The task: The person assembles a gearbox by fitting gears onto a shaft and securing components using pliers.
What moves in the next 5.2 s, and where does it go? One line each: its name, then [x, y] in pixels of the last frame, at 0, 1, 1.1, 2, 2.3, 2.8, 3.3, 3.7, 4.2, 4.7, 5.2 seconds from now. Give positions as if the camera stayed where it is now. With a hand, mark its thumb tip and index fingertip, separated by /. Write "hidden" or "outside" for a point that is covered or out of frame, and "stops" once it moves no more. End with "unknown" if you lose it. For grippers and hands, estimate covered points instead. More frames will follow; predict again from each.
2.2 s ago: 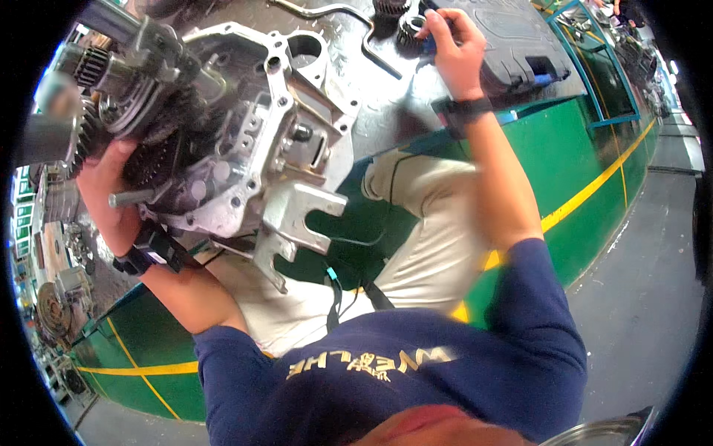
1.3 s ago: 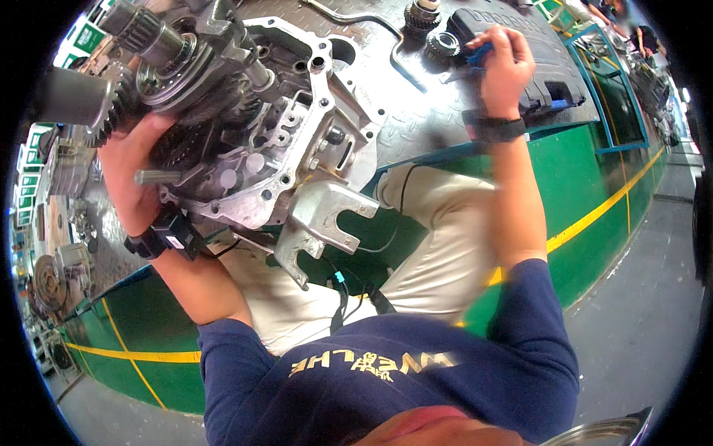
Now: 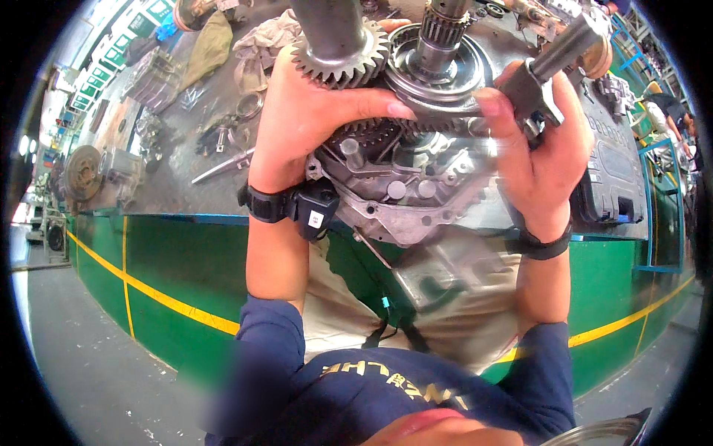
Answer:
blue-handled pliers: hidden hidden hidden hidden hidden hidden hidden hidden [530, 141] [530, 183] [530, 183]
bent metal speed wrench: [518, 96] [518, 96] [518, 96] [518, 96] [518, 96] [518, 96] [518, 96] [518, 96] [518, 96] [512, 94] [506, 63]
long gear shaft with helical pinion: [338, 54] [329, 56] [326, 51] [334, 50] [335, 45] [313, 60] [310, 56] [307, 54] [311, 53] [314, 56] [326, 60]
splined shaft with synchronizer gears: [437, 67] [430, 72] [436, 69] [433, 81] [440, 74] [442, 73] [441, 77] [441, 84] [437, 80] stops
metal shift fork with rod: [530, 89] [508, 92] [520, 79] [519, 92] [523, 85] [484, 93] [495, 94] [488, 86] [507, 98] stops
left hand: [401, 108]/[392, 31] [381, 108]/[372, 33] [353, 97]/[341, 19] [364, 65]/[325, 18] [359, 60]/[319, 13] [357, 79]/[325, 21] [341, 76]/[319, 26] [338, 77]/[308, 27] [348, 81]/[311, 23] [343, 73]/[313, 22] [361, 82]/[325, 26]
right hand: [477, 88]/[507, 61] [463, 97]/[493, 76] [469, 87]/[499, 65] [474, 93]/[496, 82] [478, 92]/[507, 77] [456, 109]/[484, 86] [455, 110]/[486, 82] [454, 125]/[484, 84] [492, 130]/[504, 128] [522, 136]/[527, 134] [523, 104]/[527, 126]

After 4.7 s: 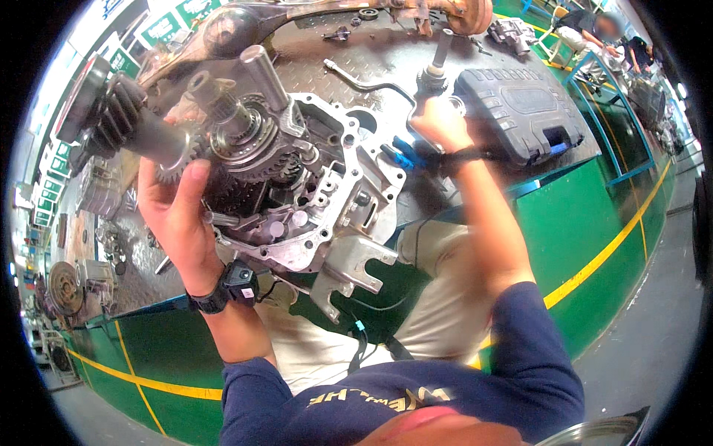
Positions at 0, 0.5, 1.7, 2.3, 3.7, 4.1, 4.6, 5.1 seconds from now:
bent metal speed wrench: [392, 87] [373, 60] [424, 58] [437, 78] [532, 84] [524, 98] [524, 98] [500, 85]
left hand: [195, 157]/[171, 123] [213, 156]/[179, 123] [208, 158]/[174, 125] unknown
right hand: [421, 119]/[426, 116] [409, 90]/[424, 108] [458, 78]/[460, 96] [477, 78]/[473, 94] [546, 124]/[546, 135] [543, 133]/[550, 143] [544, 135]/[555, 144] [506, 83]/[515, 82]

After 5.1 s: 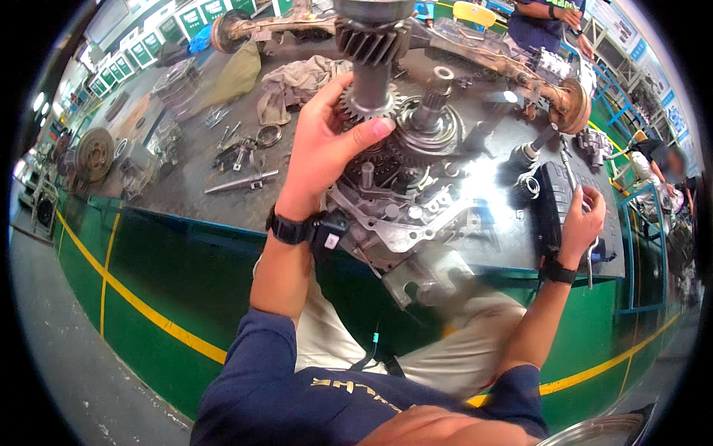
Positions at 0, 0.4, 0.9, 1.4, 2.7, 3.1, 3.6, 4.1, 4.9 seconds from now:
bent metal speed wrench: [575, 187] [586, 206] stops
left hand: [390, 124]/[377, 78] [379, 123]/[389, 78] [399, 125]/[375, 81] [393, 118]/[378, 86] [384, 109]/[355, 78] [395, 112]/[360, 84] [418, 126]/[386, 57] [430, 126]/[395, 64] [390, 149]/[396, 95]
right hand: [580, 188]/[586, 190] [519, 145]/[519, 119] [464, 131]/[473, 125] [467, 125]/[472, 122] [465, 132]/[479, 104] [451, 145]/[468, 127] [431, 148]/[450, 112] [430, 142]/[449, 109] [410, 179]/[438, 101]

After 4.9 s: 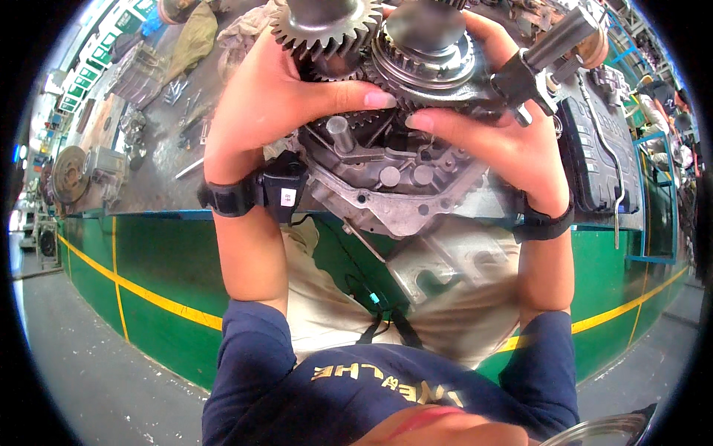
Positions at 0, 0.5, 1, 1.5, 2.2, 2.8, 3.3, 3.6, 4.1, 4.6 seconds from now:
long gear shaft with helical pinion: [325, 22] [327, 26] [324, 26] [326, 27] [326, 30] [312, 41] [293, 44] [313, 28] [352, 37] [369, 35]
splined shaft with synchronizer gears: [426, 54] [430, 53] [432, 45] [437, 44] [432, 48] [415, 59] [414, 61] [423, 54] [442, 48] [450, 63]
metal shift fork with rod: [524, 80] [525, 80] [537, 69] [540, 69] [536, 75] [500, 91] [497, 101] [506, 105] [521, 61] [521, 61]
left hand: [374, 89]/[372, 14] [379, 88]/[377, 16] [385, 88]/[377, 15] [414, 82]/outside [387, 87]/[383, 4] [386, 102]/[375, 22] [384, 82]/[361, 20] [397, 90]/[389, 19] [436, 95]/[416, 23] [421, 91]/[413, 25]
right hand: [411, 134]/[441, 13] [415, 114]/[440, 9] [431, 98]/outside [439, 89]/outside [431, 103]/[456, 2] [428, 117]/[447, 29] [433, 115]/[451, 16] [445, 138]/[452, 24] [489, 12]/outside [457, 9]/outside

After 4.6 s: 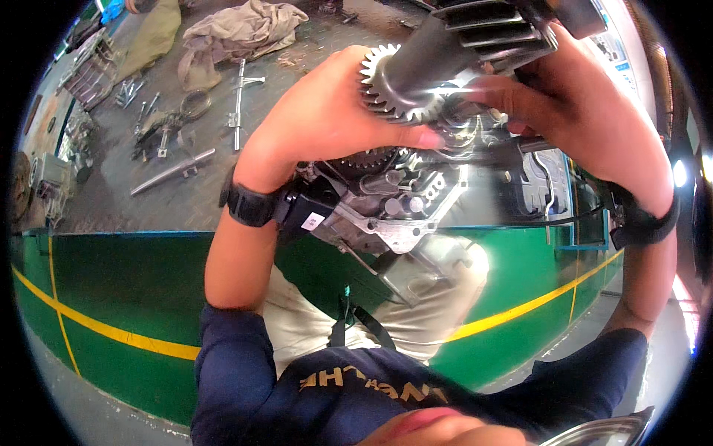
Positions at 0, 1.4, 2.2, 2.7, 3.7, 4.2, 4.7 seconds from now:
blue-handled pliers: [457, 181] [457, 181] [456, 171] [454, 164] [605, 212] [570, 127] [556, 130]
long gear shaft with helical pinion: [399, 84] [394, 79] [409, 71] [409, 72] [404, 65] [412, 60] [399, 61]
splined shaft with synchronizer gears: [462, 125] [450, 120] [453, 111] [445, 104] [461, 111] [468, 105] [463, 111]
left hand: [439, 146]/[433, 82] [408, 132]/[438, 70] [406, 129]/[435, 62] [389, 125]/[379, 73] [442, 131]/[450, 64] [446, 128]/[445, 61] [442, 127]/[437, 65]
right hand: [490, 94]/[482, 51] [486, 94]/[518, 93] [567, 95]/[543, 86] [444, 159]/[451, 159] [637, 278]/[697, 226] unknown

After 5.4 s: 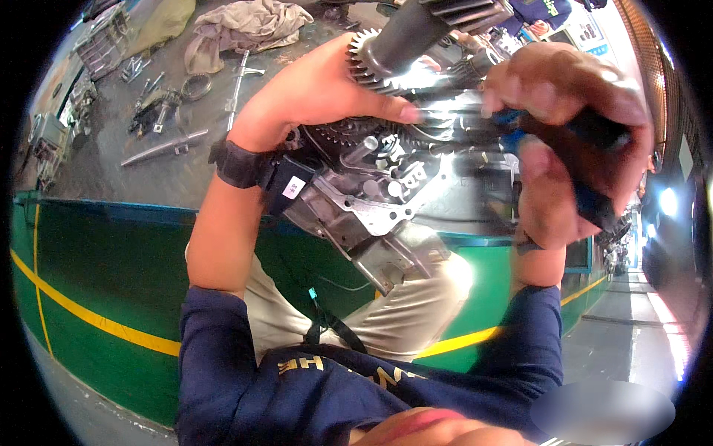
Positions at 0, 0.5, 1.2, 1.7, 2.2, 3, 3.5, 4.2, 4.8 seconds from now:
blue-handled pliers: [518, 128] [604, 131] [537, 101] [540, 98] [538, 99] [533, 100] [526, 102] [519, 94] [543, 83]
long gear shaft with helical pinion: [381, 61] [368, 63] [355, 68] [363, 63] [348, 73] stops
splined shaft with synchronizer gears: [432, 109] [428, 106] [434, 104] [434, 105] [441, 105] [400, 124] [394, 117] [384, 115] [392, 106]
left hand: [415, 117]/[418, 71] [408, 116]/[417, 66] [412, 123]/[412, 62] [409, 100]/[412, 61] [328, 55]/outside outside [408, 8]/[415, 1] [408, 23]/[414, 15] [422, 42]/[421, 35]
right hand: [526, 128]/[591, 78] [645, 160]/[664, 110] [587, 106]/[604, 49] [598, 110]/[615, 37] unknown

